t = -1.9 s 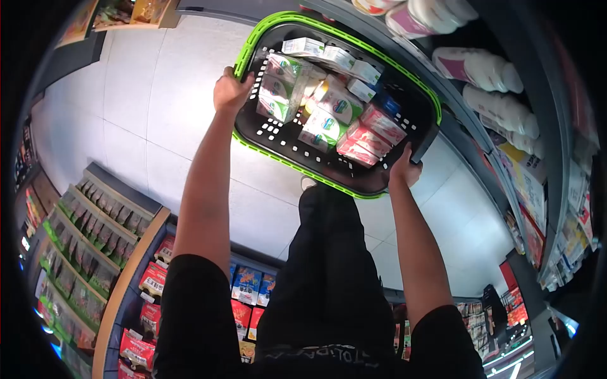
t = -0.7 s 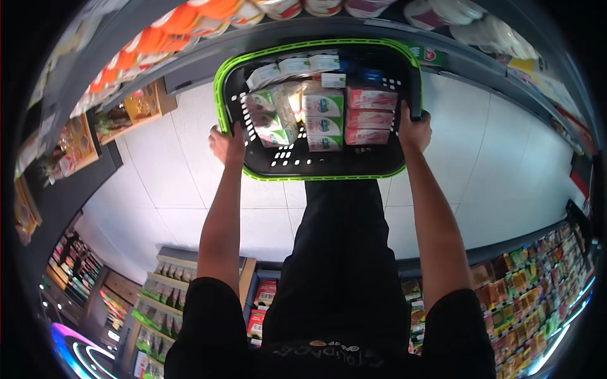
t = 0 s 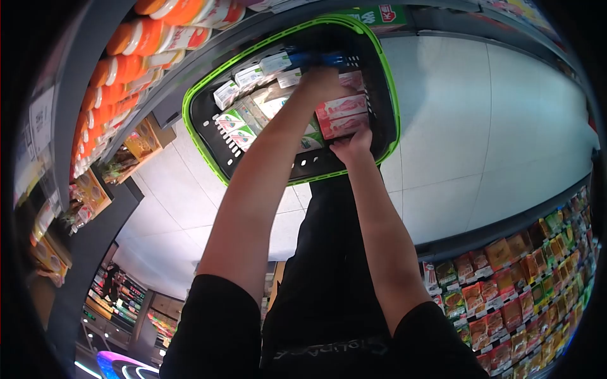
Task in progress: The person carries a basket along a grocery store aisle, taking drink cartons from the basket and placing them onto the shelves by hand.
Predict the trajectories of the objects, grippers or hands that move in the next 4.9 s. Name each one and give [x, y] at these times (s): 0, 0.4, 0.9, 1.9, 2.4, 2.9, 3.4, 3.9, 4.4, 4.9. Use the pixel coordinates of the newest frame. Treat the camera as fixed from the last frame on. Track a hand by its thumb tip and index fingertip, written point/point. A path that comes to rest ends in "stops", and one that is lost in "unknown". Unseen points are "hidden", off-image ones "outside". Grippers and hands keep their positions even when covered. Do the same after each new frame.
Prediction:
red drink carton multipack: [342, 107] [344, 108] [337, 141] outside outside hidden hidden hidden hidden hidden
left hand: [356, 95]/[335, 71] [359, 95]/[339, 71] [321, 161]/[295, 106] outside outside unknown
right hand: [362, 121]/[348, 124] [370, 111]/[355, 99] [390, 143]/[373, 125] unknown

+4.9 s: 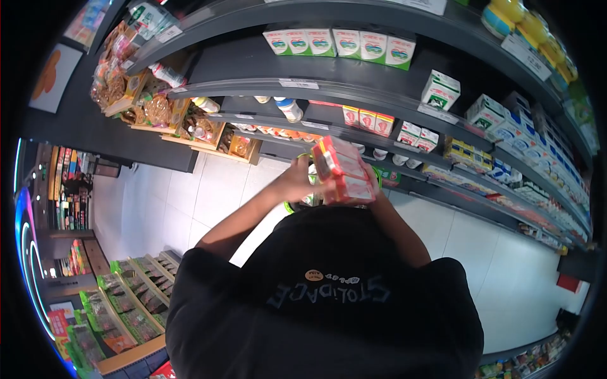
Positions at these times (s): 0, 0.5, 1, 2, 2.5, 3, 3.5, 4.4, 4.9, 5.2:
red drink carton multipack: [342, 171] [340, 191] [319, 119] [322, 113] [324, 115] [324, 116] [324, 117] [327, 112] stops
left hand: [329, 186]/[318, 159] [325, 194]/[334, 176] [315, 133]/[310, 108] [320, 113]/[321, 94] [323, 108]/[322, 96] [318, 108]/[317, 97] [322, 108]/[321, 98] [307, 178]/[304, 164] [284, 230]/[280, 240] [309, 224]/[306, 227]
right hand: [363, 161]/[341, 156] [353, 163]/[324, 168] [395, 192]/[381, 197] [351, 118]/[365, 96] [359, 117]/[366, 97] [358, 118]/[364, 100] [358, 118]/[363, 101] [342, 164]/[348, 151] [394, 243]/[395, 253] [376, 242]/[381, 249]

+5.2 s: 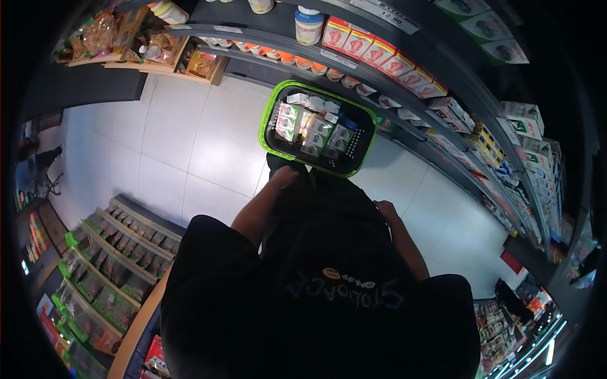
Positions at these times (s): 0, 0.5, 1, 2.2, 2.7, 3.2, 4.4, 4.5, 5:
green and white milk carton multipack: [316, 135] [316, 135] [316, 135] [320, 132] [318, 131] [310, 140] [364, 224] [361, 222] [381, 210]
left hand: [298, 173]/[292, 175] [268, 164]/[259, 164] [263, 180]/[254, 182] [329, 144]/[310, 124] [327, 141]/[308, 122] [314, 146]/[303, 131] [351, 292]/[370, 299] [354, 292]/[376, 297] [396, 254]/[430, 218]
right hand: [372, 201]/[375, 207] [363, 198]/[363, 206] [361, 192]/[358, 208] [322, 202]/[340, 199] [320, 204]/[337, 203] [323, 202]/[337, 204] [391, 208]/[366, 191] [390, 199]/[368, 184] [424, 195]/[405, 189]

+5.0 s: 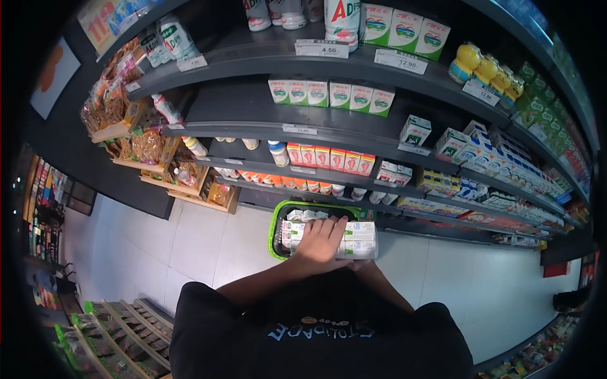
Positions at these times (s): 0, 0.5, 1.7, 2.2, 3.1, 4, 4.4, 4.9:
green and white milk carton multipack: [330, 239] [337, 186] [293, 102] [287, 100] [285, 97] hidden hidden hidden
left hand: [346, 261]/[344, 217] [345, 204]/[351, 159] [301, 112]/[304, 81] [281, 107]/[264, 85] [280, 103]/[264, 84] [265, 299]/[261, 307] [298, 280]/[292, 282] [289, 254]/[285, 259]
right hand: [366, 225]/[344, 222] [379, 189]/[363, 184] [362, 186]/[352, 191] [312, 101]/[328, 91] [295, 107]/[317, 89] [361, 319]/[364, 324] [334, 281]/[337, 286] [299, 239]/[304, 244]

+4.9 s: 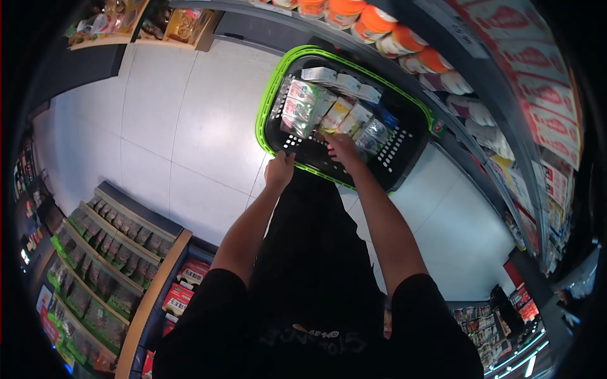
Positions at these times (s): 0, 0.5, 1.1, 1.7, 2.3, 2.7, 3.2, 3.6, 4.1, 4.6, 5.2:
green and white milk carton multipack: [303, 108] [303, 109] [302, 110] [304, 112] [312, 122] [352, 194] [383, 342] outside outside outside hidden
left hand: [294, 154]/[284, 160] [292, 152]/[281, 163] [291, 154]/[284, 164] [292, 153]/[286, 164] [294, 160]/[288, 165] [303, 175]/[317, 170] [383, 366]/[406, 335] outside unknown
right hand: [323, 135]/[326, 141] [299, 92]/[317, 79] [305, 96]/[327, 88] [305, 109]/[319, 96] [307, 136]/[330, 117] [388, 245]/[406, 213] outside/[429, 350] outside outside outside unknown

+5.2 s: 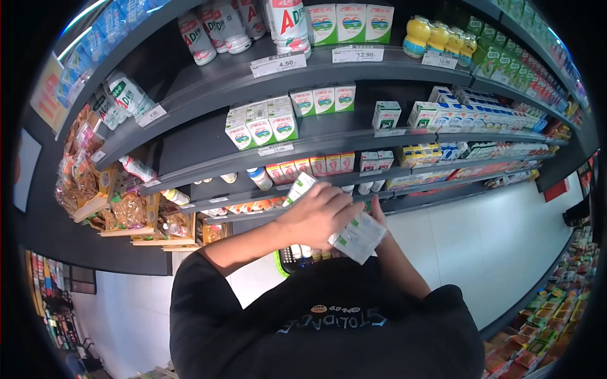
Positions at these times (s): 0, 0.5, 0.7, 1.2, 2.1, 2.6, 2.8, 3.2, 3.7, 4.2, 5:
green and white milk carton multipack: [334, 218] [363, 112] [391, 49] [383, 19] [365, 33] [364, 34] [371, 37] hidden hidden hidden hidden
left hand: [341, 243]/[359, 203] [376, 134]/[376, 82] [389, 64]/[396, 12] [385, 46]/outside [387, 36]/[370, 4] [397, 34]/[365, 4] [405, 20]/outside [349, 167]/[336, 148] [302, 309]/[296, 315] [319, 271]/[316, 274] [339, 245]/[332, 245]
right hand: [379, 196]/[340, 205] [408, 186]/[380, 195] [410, 182]/[386, 190] [413, 185]/[393, 194] unknown

